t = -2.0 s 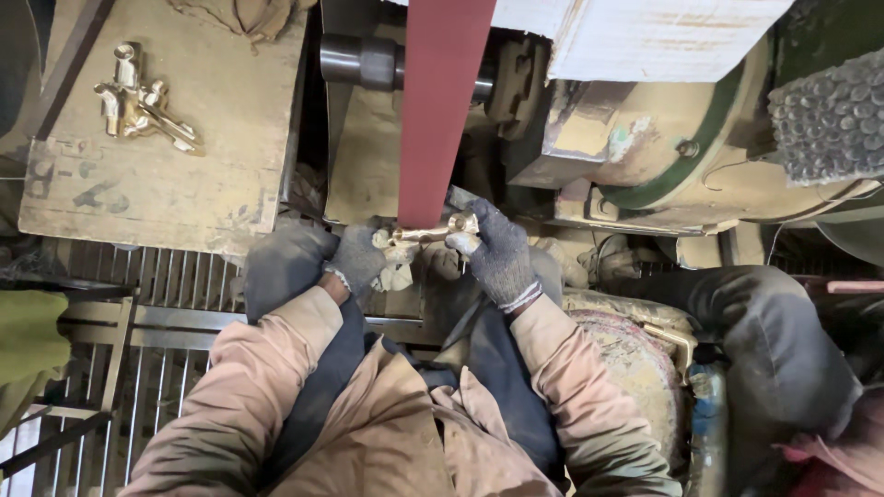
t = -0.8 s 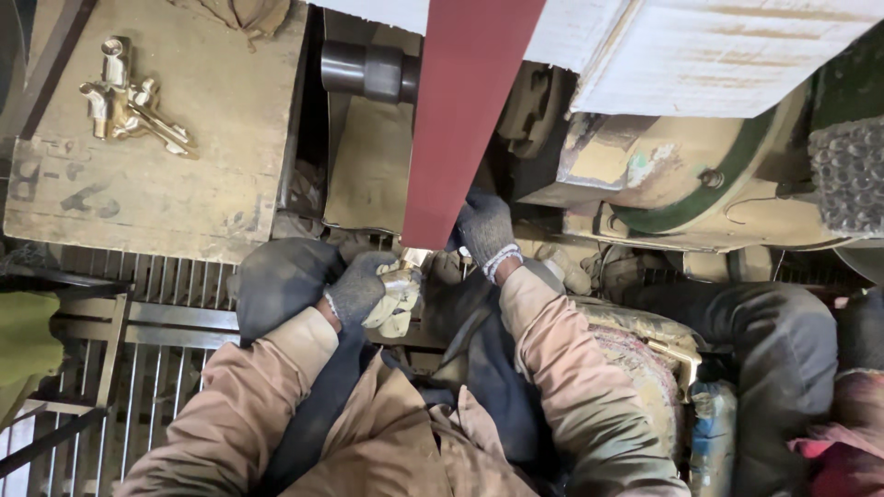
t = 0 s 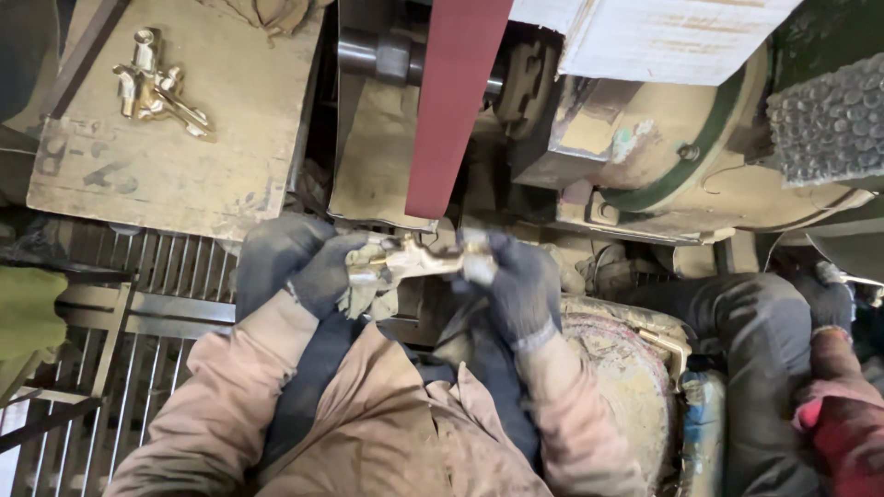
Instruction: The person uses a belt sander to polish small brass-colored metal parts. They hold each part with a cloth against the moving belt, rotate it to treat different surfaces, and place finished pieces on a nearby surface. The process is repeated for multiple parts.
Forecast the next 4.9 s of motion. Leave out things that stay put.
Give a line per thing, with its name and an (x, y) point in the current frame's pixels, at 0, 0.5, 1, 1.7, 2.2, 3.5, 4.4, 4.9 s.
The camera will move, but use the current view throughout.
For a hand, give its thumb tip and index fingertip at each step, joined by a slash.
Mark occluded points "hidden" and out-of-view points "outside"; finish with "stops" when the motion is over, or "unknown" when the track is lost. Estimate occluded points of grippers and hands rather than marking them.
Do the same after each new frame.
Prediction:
brass tap body: (425, 261) (417, 309) (399, 220) (398, 208) (404, 217) (406, 225) (460, 318) (458, 338)
dirty beige cloth: (370, 287) (364, 308) (354, 231) (376, 233) (369, 237) (363, 245) (401, 355) (281, 305)
left hand: (394, 273)/(403, 246) (365, 316)/(388, 264) (376, 218)/(383, 175) (392, 195)/(392, 184) (383, 203)/(389, 180) (378, 194)/(388, 211) (415, 372)/(420, 321) (305, 314)/(274, 257)
right hand: (468, 257)/(467, 239) (471, 343)/(465, 314) (440, 242)/(457, 237) (447, 198)/(436, 208) (448, 222)/(442, 216) (439, 235)/(436, 234) (487, 316)/(453, 287) (472, 327)/(445, 331)

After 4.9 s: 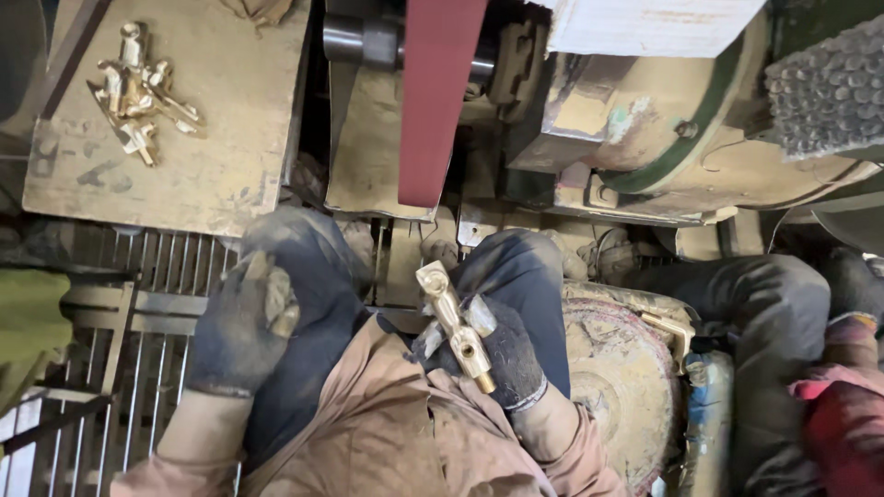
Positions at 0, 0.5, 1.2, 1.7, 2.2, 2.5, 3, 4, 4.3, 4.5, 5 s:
brass tap body: (456, 326) (427, 328) (430, 219) (429, 210) (418, 210) (423, 209) (426, 210) (431, 215) (440, 264) (448, 263) (444, 222)
dirty beige cloth: (278, 298) (363, 316) (373, 232) (383, 231) (382, 229) (384, 231) (385, 231) (392, 245) (386, 274) (388, 275) (400, 237)
left hand: (303, 306)/(268, 250) (387, 329)/(398, 291) (396, 233)/(397, 209) (406, 205)/(409, 202) (399, 199)/(407, 205) (399, 203)/(408, 200) (403, 202)/(409, 207) (409, 226)/(412, 225) (406, 270)/(415, 250) (406, 274)/(418, 250) (419, 212)/(428, 209)
right hand: (470, 314)/(443, 319) (473, 331)/(440, 311) (443, 232)/(451, 206) (448, 205)/(451, 188) (446, 191)/(447, 205) (452, 200)/(448, 198) (455, 188)/(449, 197) (467, 191)/(462, 206) (481, 267)/(474, 253) (480, 272)/(481, 249) (483, 227)/(478, 212)

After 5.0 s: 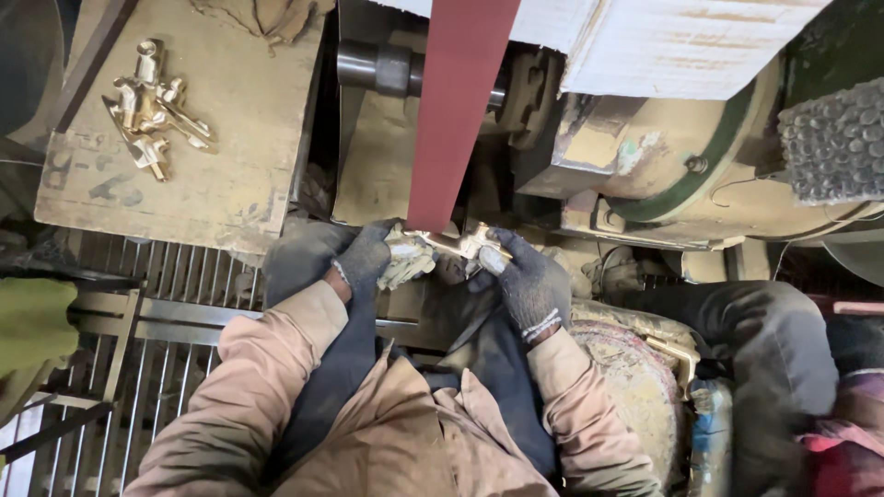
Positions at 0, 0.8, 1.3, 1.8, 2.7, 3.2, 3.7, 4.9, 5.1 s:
brass tap body: (450, 246) (438, 235) (430, 240) (462, 320) (628, 424) (619, 404) (619, 404) hidden hidden
brass tap body: (141, 145) (141, 145) (141, 145) (141, 145) (141, 145) (141, 145) (131, 139) (218, 234) (295, 271)
dirty beige cloth: (406, 260) (391, 258) (384, 264) (400, 296) (391, 285) (344, 243) hidden (168, 260) (233, 302)
left hand: (426, 235)/(434, 232) (404, 232)/(413, 240) (400, 239)/(407, 244) (418, 297)/(436, 267) (403, 283)/(411, 259) (347, 232)/(354, 207) (202, 130)/(154, 116) (189, 253)/(159, 223) (256, 299)/(240, 265)
right hand: (489, 253)/(484, 237) (464, 225)/(458, 222) (460, 240)/(456, 245) (485, 364)/(483, 329) (642, 418)/(656, 418) (517, 313)/(517, 300) (498, 297)/(498, 273) (496, 303)/(495, 282) (444, 332)/(459, 306)

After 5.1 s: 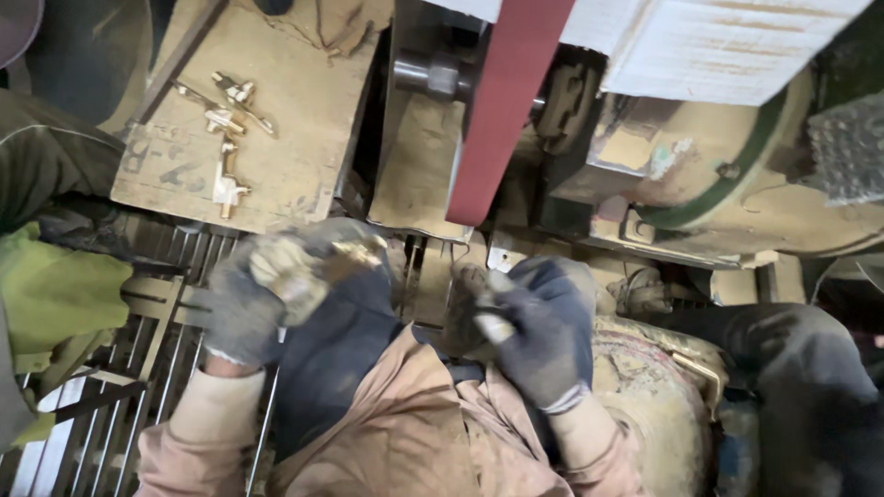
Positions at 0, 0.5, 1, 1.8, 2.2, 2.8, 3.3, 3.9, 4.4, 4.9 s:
brass tap body: (338, 260) (482, 327) (489, 324) (471, 237) (474, 234) (467, 236) (457, 241) (458, 238) (468, 312) (441, 250)
dirty beige cloth: (287, 275) (427, 315) (424, 321) (440, 251) (442, 256) (441, 275) (438, 272) (427, 274) (408, 299) (405, 251)
left hand: (307, 274)/(297, 243) (448, 332)/(444, 287) (439, 324)/(442, 288) (470, 246)/(462, 213) (467, 245)/(461, 221) (472, 259)/(471, 243) (467, 251)/(472, 241) (453, 261)/(460, 251) (416, 324)/(430, 270) (413, 257)/(430, 214)
right hand: (479, 317)/(494, 293) (477, 337)/(488, 301) (516, 345)/(511, 297) (492, 251)/(507, 232) (491, 239)/(506, 221) (485, 198)/(484, 183) (484, 183)/(478, 186) (487, 199)/(479, 208) (513, 332)/(509, 291) (487, 276)/(495, 259)

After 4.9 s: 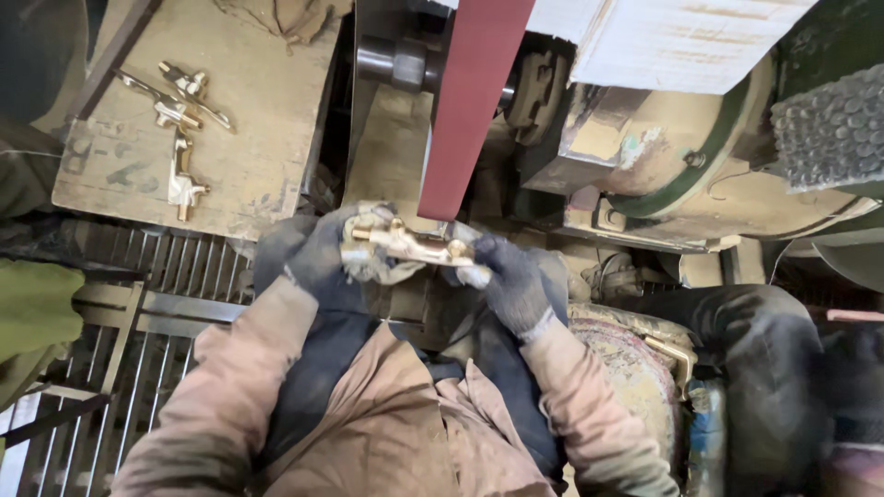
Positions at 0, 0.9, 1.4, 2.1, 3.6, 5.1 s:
brass tap body: (413, 246) (412, 212) (418, 221) (418, 222) (463, 345) (442, 229)
dirty beige cloth: (376, 248) (393, 239) (386, 243) (385, 240) (392, 315) (388, 245)
left hand: (384, 256)/(401, 210) (408, 195)/(415, 192) (399, 203)/(405, 187) (393, 188)/(406, 185) (409, 327)/(416, 290) (415, 236)/(415, 208)
right hand: (461, 271)/(469, 253) (456, 202)/(448, 213) (457, 220)/(457, 227) (453, 233)/(449, 227) (478, 330)/(447, 333) (456, 239)/(464, 208)

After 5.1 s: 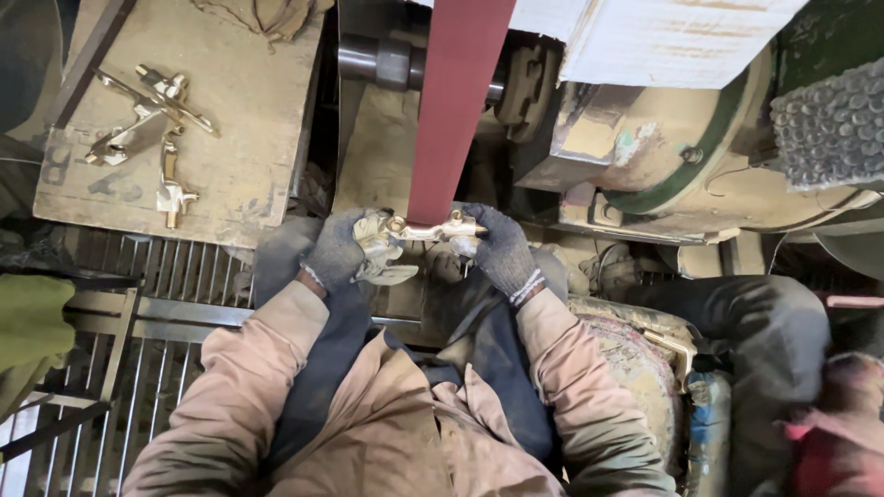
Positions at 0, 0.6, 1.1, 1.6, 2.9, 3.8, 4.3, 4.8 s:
brass tap body: (434, 231) (433, 225) (431, 227) (431, 229) (436, 245) (453, 238) (447, 257) (435, 227)
dirty beige cloth: (378, 250) (385, 247) (383, 250) (388, 250) (392, 272) (405, 256) (394, 280) (386, 248)
left hand: (406, 239)/(405, 211) (402, 218)/(409, 216) (403, 216)/(411, 216) (404, 213)/(412, 212) (410, 248)/(420, 242) (423, 230)/(431, 220) (412, 265)/(423, 243) (406, 227)/(408, 217)
right hand: (448, 241)/(455, 208) (456, 222)/(459, 210) (450, 209)/(452, 219) (458, 215)/(457, 217) (482, 240)/(473, 243) (483, 246)/(483, 228) (486, 262)/(478, 247) (463, 208)/(453, 215)

